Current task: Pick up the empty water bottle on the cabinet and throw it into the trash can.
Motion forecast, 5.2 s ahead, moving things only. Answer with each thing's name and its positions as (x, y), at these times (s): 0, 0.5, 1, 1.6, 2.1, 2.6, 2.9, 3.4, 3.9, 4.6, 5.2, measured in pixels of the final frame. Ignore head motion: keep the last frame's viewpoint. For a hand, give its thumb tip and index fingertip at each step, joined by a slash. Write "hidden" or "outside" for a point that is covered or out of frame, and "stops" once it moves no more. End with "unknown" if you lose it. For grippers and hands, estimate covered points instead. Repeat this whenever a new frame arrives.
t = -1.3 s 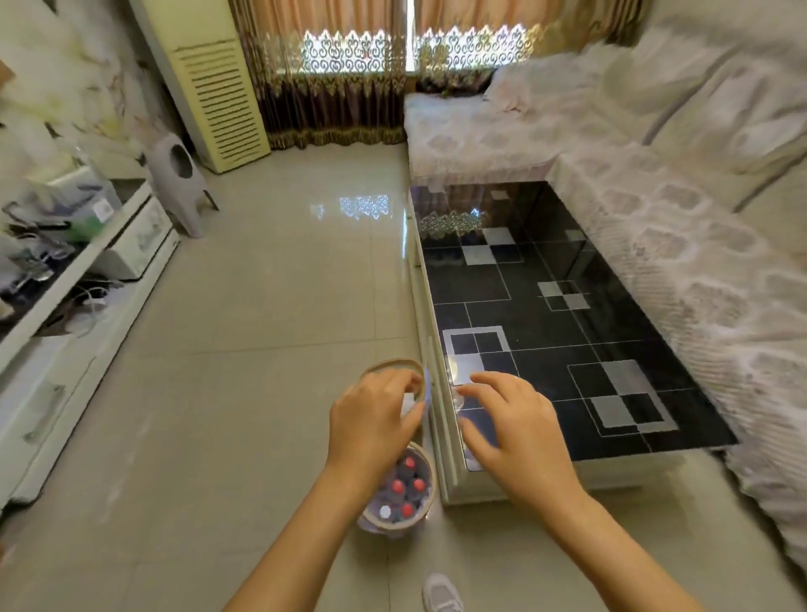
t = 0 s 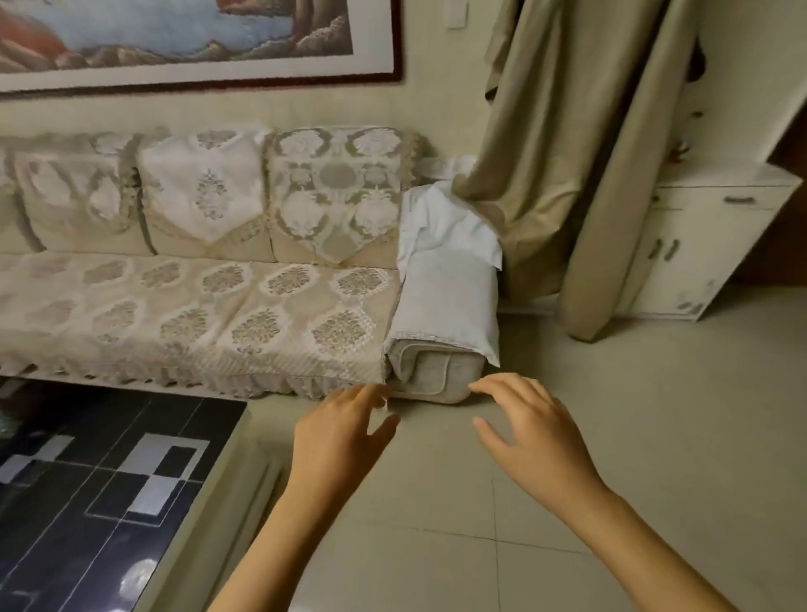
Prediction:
clear plastic water bottle with red cap: (685, 141) (685, 141) (685, 141) (685, 141) (685, 141) (685, 141) (686, 139) (680, 150) (694, 147) (713, 185) outside
left hand: (399, 419)/(390, 399) (526, 278)/(525, 266) (658, 208)/(652, 209) (692, 164)/(691, 160) (708, 139)/(709, 132) (706, 127)/(699, 122) (705, 125)/(697, 118) (691, 125)/(681, 120) (696, 129)/(684, 127) (732, 188)/(722, 183) outside
right hand: (480, 421)/(470, 391) (594, 285)/(593, 267) (699, 218)/(697, 213) (727, 163)/(725, 158) (734, 133)/(734, 129) (724, 116)/(720, 112) (708, 119)/(705, 112) (694, 124)/(692, 118) (712, 119)/(706, 112) (755, 147)/(745, 135) outside

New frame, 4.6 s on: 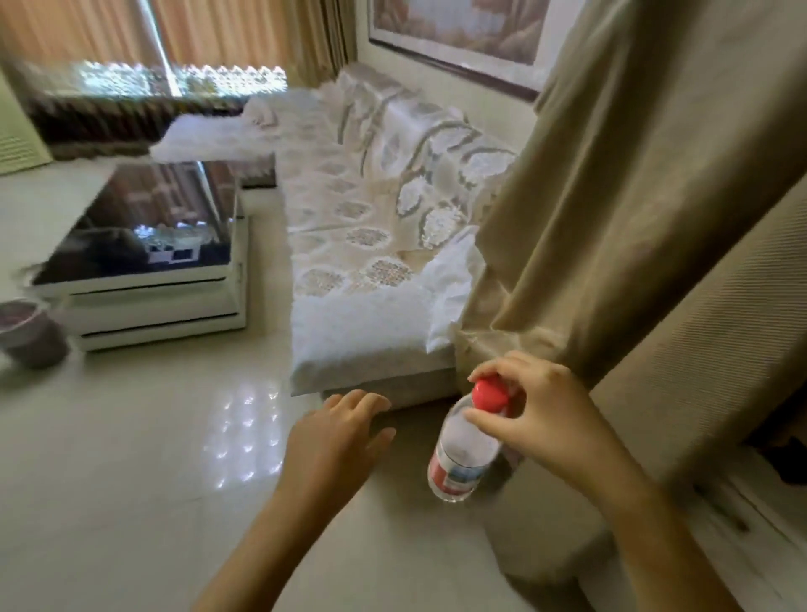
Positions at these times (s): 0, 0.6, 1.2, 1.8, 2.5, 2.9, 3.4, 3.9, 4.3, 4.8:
clear plastic water bottle with red cap: (465, 445) outside outside outside outside outside outside outside outside outside
left hand: (391, 439)/(386, 414) outside outside outside outside outside outside outside outside outside
right hand: (460, 419)/(465, 378) outside outside outside outside outside outside outside outside outside

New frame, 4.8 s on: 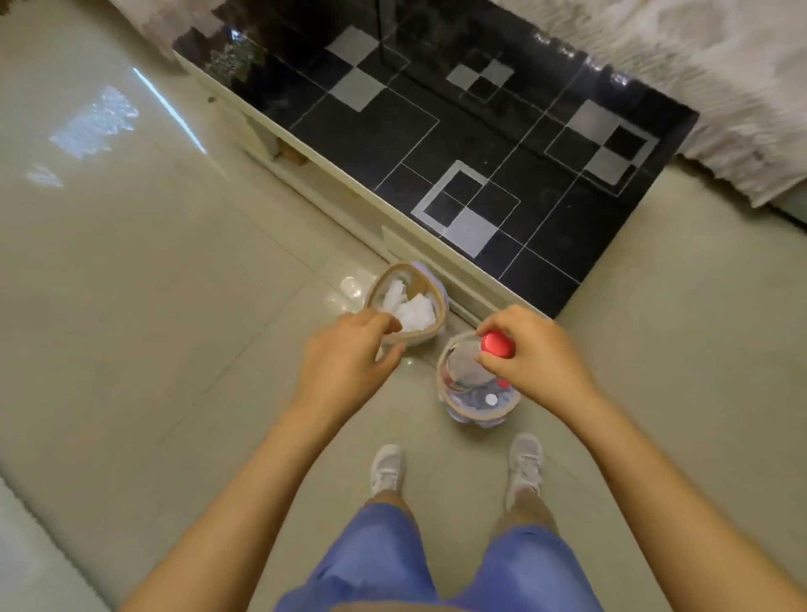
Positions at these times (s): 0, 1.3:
clear plastic water bottle with red cap: (473, 362) (462, 393)
left hand: (399, 340)/(395, 325) (444, 368)/(446, 362)
right hand: (480, 355)/(477, 337) (468, 393)/(466, 392)

